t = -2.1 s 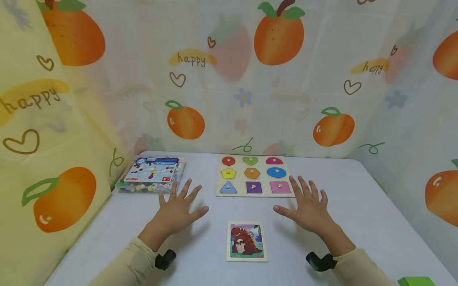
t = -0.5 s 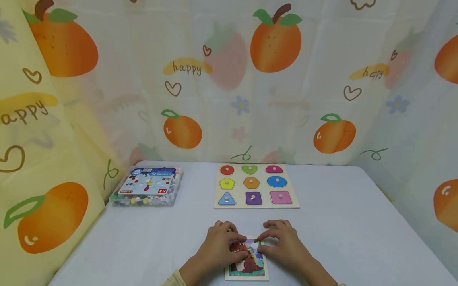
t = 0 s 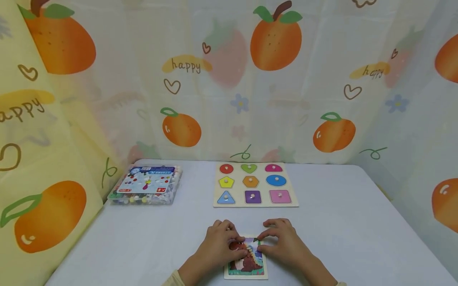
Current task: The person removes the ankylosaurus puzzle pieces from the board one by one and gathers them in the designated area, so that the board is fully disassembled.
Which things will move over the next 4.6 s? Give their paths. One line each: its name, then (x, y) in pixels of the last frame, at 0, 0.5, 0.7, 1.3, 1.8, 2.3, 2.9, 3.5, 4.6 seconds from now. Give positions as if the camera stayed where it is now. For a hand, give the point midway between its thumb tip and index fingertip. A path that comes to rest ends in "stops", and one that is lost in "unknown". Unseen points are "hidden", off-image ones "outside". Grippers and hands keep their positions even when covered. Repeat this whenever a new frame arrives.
white, purple and green corner puzzle piece: (255, 244) (255, 244) (255, 244) (256, 244) (255, 243) (255, 242) (284, 239) hidden hidden
right hand: (252, 243) (252, 244) (253, 243) (251, 242) (252, 241) (254, 243) (281, 237) (256, 245) (252, 256)

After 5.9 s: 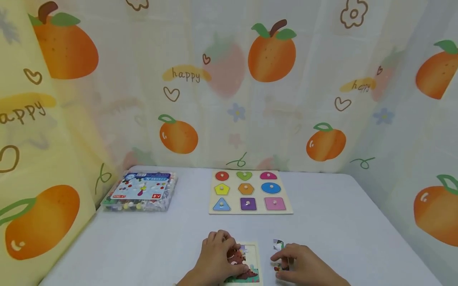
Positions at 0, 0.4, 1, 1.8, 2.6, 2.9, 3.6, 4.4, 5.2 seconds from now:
teal and brown corner puzzle piece: (253, 276) (253, 276) (252, 274) outside hidden hidden hidden hidden outside
lilac and brown edge puzzle piece: (242, 249) (242, 249) (242, 249) (242, 249) (242, 249) (242, 249) (239, 250) (241, 251) (258, 238)
right hand: (267, 267) (246, 270) (246, 273) outside outside (258, 269) (235, 255) (238, 252) (256, 242)

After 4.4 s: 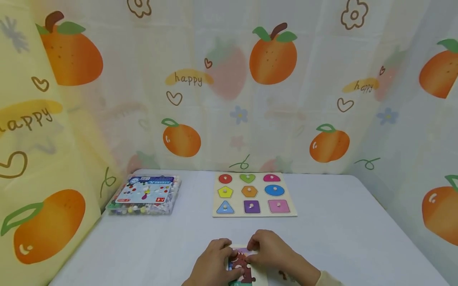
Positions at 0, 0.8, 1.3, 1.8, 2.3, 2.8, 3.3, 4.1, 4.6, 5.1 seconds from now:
lilac and brown edge puzzle piece: (245, 253) (262, 241) (303, 245) stops
brown center puzzle piece: (246, 267) (246, 267) (246, 267) (246, 267) (245, 264) (251, 259) (313, 273) stops
brown and green edge puzzle piece: (246, 279) (246, 279) (246, 279) (246, 279) (246, 279) (246, 279) (246, 279) (246, 279) (247, 277) (282, 282)
right hand: (242, 255) (260, 244) (300, 248) (248, 261) (240, 262) (246, 253) (308, 268) (243, 271) (242, 279) (278, 282)

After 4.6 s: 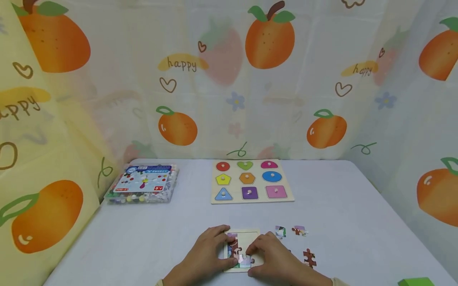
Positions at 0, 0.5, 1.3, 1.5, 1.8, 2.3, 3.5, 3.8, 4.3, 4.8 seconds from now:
brown and green edge puzzle piece: (245, 261) (279, 265) hidden hidden hidden hidden (310, 280) stops
purple and red-brown corner puzzle piece: (233, 238) (233, 238) (233, 238) (233, 238) (231, 239) (232, 239) (328, 232) (326, 231) stops
left hand: (233, 247) (232, 246) (229, 258) (228, 257) (229, 258) (229, 258) (229, 257) (229, 257) (226, 263) (227, 264)
right hand: (241, 263) (276, 265) (243, 242) (229, 236) (231, 238) (232, 241) (328, 234) (322, 231) (235, 241) (235, 249)

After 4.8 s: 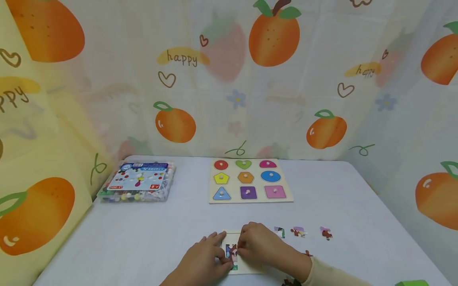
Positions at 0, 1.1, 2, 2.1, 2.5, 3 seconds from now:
brown, white and blue edge puzzle piece: (232, 250) (333, 258) (335, 259) (335, 259) (335, 259) hidden
green, brown and cream corner puzzle piece: (234, 265) (234, 265) (230, 263) (230, 262) (230, 262) (303, 271)
right hand: (234, 251) (311, 251) (226, 261) (226, 260) (228, 254) (297, 263)

